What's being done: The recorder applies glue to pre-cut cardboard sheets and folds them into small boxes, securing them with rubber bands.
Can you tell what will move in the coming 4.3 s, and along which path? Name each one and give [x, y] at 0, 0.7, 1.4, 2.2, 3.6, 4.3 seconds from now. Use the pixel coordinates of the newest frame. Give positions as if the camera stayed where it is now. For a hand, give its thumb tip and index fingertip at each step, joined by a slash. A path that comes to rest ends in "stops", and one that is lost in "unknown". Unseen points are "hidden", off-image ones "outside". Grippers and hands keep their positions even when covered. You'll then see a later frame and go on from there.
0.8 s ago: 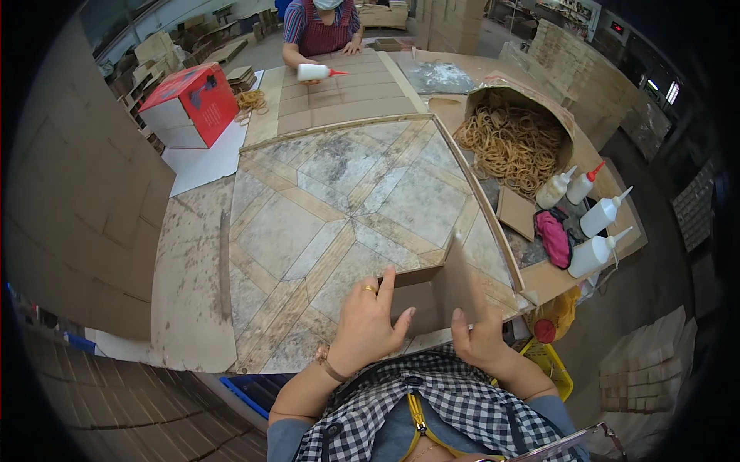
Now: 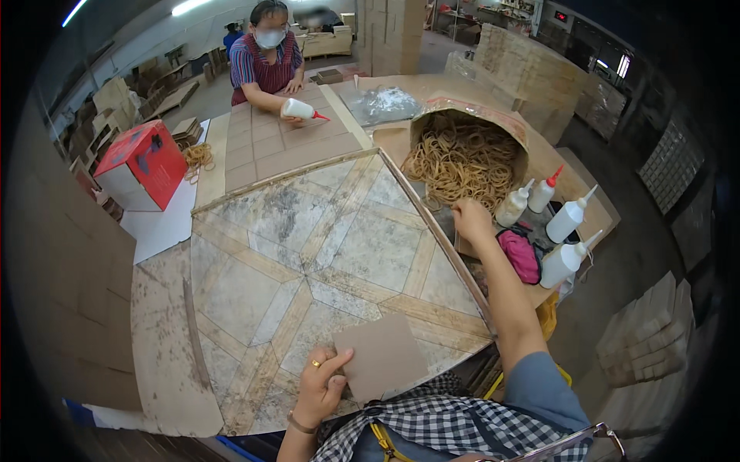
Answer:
small brown cardboard box: [379, 356] [382, 356] [384, 349] [384, 359] [363, 359] [372, 336]
yellow rubber band: [456, 231] [377, 265] [378, 323] [377, 337] [360, 336] hidden
pink cloth with black trim: [520, 255] [520, 255] [520, 255] [520, 255] [520, 255] [508, 266]
left hand: [349, 374]/[350, 352] [344, 357]/[337, 339] [323, 331]/[328, 342] [333, 339]/[330, 312] [325, 357]/[325, 334] [360, 379]/[358, 353]
right hand: [452, 213]/[456, 208] [376, 263]/[375, 261] [427, 298]/[423, 286] [405, 313]/[390, 300] [396, 357]/[409, 346] [514, 258]/[518, 249]

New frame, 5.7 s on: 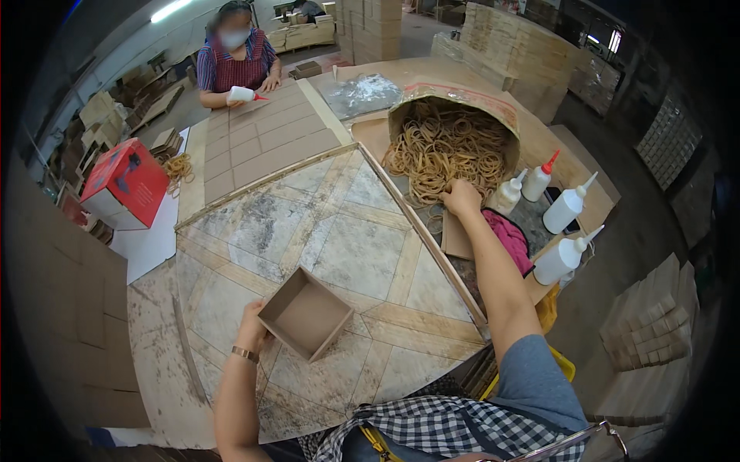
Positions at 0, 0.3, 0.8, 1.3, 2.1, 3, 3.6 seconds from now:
small brown cardboard box: [305, 314] [305, 311] [323, 331] [316, 334] [316, 334] [316, 340] [286, 367]
tan rubber band: hidden hidden hidden [457, 156] [338, 349] hidden hidden
left hand: [268, 289]/[275, 304] [266, 285]/[271, 282] [296, 310]/[300, 306] [293, 309]/[285, 290] [290, 371]/[273, 333] [319, 355]/[293, 322] [326, 384]/[320, 371]
right hand: [445, 192]/[449, 189] [446, 195]/[452, 188] [440, 193]/[442, 188] [459, 150]/[460, 150] [385, 317]/[365, 287] [367, 357]/[342, 294] [423, 354]/[423, 334]

